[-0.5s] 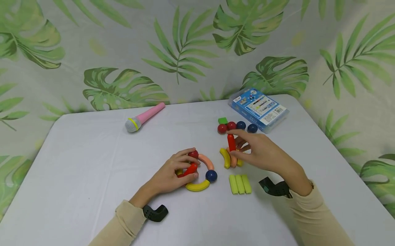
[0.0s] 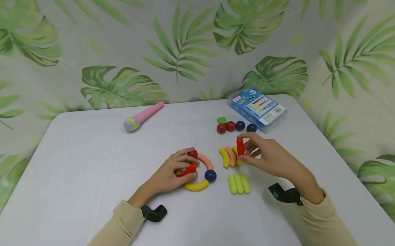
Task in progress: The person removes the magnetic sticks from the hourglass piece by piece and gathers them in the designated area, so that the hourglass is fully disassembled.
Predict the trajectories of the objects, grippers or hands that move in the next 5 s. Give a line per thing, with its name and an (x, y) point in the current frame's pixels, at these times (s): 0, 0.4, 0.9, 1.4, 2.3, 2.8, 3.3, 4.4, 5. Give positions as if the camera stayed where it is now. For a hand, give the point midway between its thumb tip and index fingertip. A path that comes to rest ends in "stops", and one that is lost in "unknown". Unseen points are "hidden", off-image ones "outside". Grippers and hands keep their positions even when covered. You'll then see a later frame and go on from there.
red straight magnetic stick: (240, 147) (248, 167) (251, 179) (252, 183) stops
red straight magnetic stick: (188, 171) (187, 171) (188, 171) (187, 170) (187, 173) (189, 182) (211, 160) (254, 163) (258, 173)
red magnetic ball: hidden hidden hidden hidden (180, 182) (179, 176) (179, 175) hidden (178, 174)
pink curved magnetic stick: (207, 161) (207, 161) (207, 161) (207, 161) (197, 156) (202, 156) stops
yellow curved magnetic stick: (178, 173) (178, 172) (179, 172) (179, 171) (175, 168) (180, 160) (180, 159) hidden (180, 158)
yellow curved magnetic stick: (197, 187) (197, 187) (197, 187) (197, 187) (194, 186) (202, 180) (194, 182) stops
left hand: (199, 175) (199, 175) (199, 175) (198, 175) (188, 177) stops
right hand: (241, 149) (248, 168) (251, 178) (245, 168) (193, 171) (193, 181) (215, 160) (255, 157) (256, 167)

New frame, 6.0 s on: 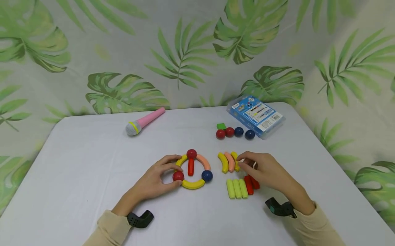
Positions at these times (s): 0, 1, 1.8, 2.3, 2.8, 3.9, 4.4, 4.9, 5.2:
red straight magnetic stick: (191, 167) (194, 167) (208, 161) (208, 160) (215, 156) (204, 166) (205, 164) (206, 163) (208, 161)
red magnetic ball: (191, 154) (195, 159) (196, 161) (197, 165) (204, 160) (196, 173) (195, 172) (196, 171) (200, 169)
dark blue magnetic ball: (207, 176) hidden (208, 187) (204, 194) (205, 190) (192, 205) (191, 205) (192, 205) (197, 201)
pink curved magnetic stick: (204, 161) (205, 164) (209, 173) (209, 177) (213, 174) (202, 189) (202, 189) (203, 189) (207, 185)
yellow curved magnetic stick: (180, 162) (183, 165) (185, 165) (186, 166) (185, 169) (185, 168) stops
yellow curved magnetic stick: (193, 185) (192, 191) (192, 193) (188, 194) (189, 192) (178, 195) (178, 195) stops
right hand: (239, 164) (194, 185) (207, 163) (211, 161) (217, 158) (210, 160) (212, 159) stops

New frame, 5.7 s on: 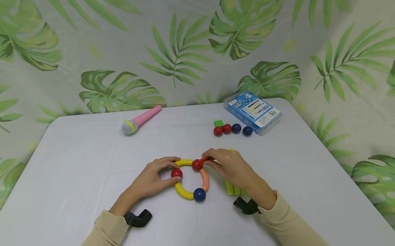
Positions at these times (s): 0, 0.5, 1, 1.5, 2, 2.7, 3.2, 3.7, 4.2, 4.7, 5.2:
red straight magnetic stick: (204, 161) (203, 164) (217, 149) (251, 152) (260, 174) (259, 178) stops
red magnetic ball: (197, 165) (197, 167) (198, 167) (201, 166) (201, 166) (201, 166) (201, 166) (203, 168) (203, 169) (204, 169) (206, 168)
right hand: (206, 160) (202, 166) (216, 154) (250, 153) (256, 169) (257, 168) (246, 158) (207, 165) (202, 169) stops

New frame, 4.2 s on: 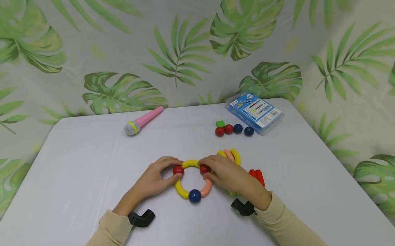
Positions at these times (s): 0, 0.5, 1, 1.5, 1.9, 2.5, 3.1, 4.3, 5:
red magnetic ball: (205, 169) (206, 169) (208, 168) (224, 150) (247, 138) (259, 135) stops
right hand: (204, 169) (204, 172) (206, 169) (223, 153) (247, 140) (259, 136) (259, 137) (202, 192) (204, 198)

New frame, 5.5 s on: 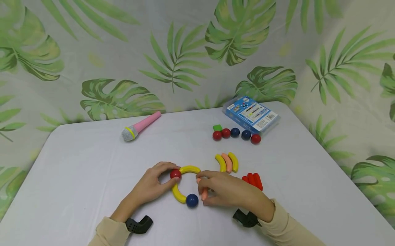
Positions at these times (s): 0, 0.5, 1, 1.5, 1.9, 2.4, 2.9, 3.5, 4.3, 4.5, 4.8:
pink curved magnetic stick: (204, 190) (217, 173) (241, 158) (240, 161) stops
yellow curved magnetic stick: (190, 169) (190, 169) (190, 169) (190, 169) (190, 169) (191, 170) (194, 174) (194, 182) (201, 185) stops
right hand: (204, 198) (216, 176) (239, 159) (238, 162) (237, 163) (221, 163) (202, 179) (199, 189) (200, 192) (202, 192) (199, 190)

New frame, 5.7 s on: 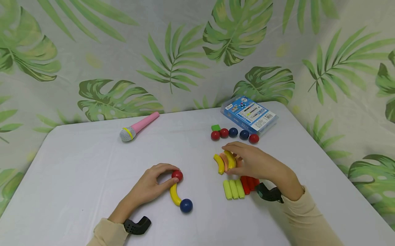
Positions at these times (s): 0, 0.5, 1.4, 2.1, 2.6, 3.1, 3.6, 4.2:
dark blue magnetic ball: (186, 206) (189, 203) (189, 202) (192, 201) (193, 200) (198, 179) (205, 137) (205, 137)
yellow curved magnetic stick: (231, 159) (246, 157) (244, 161) (244, 161) (244, 161) (244, 161) hidden hidden
right hand: (228, 161) (241, 160) (242, 156) (199, 188) (193, 202) (200, 179) (207, 138) (205, 137)

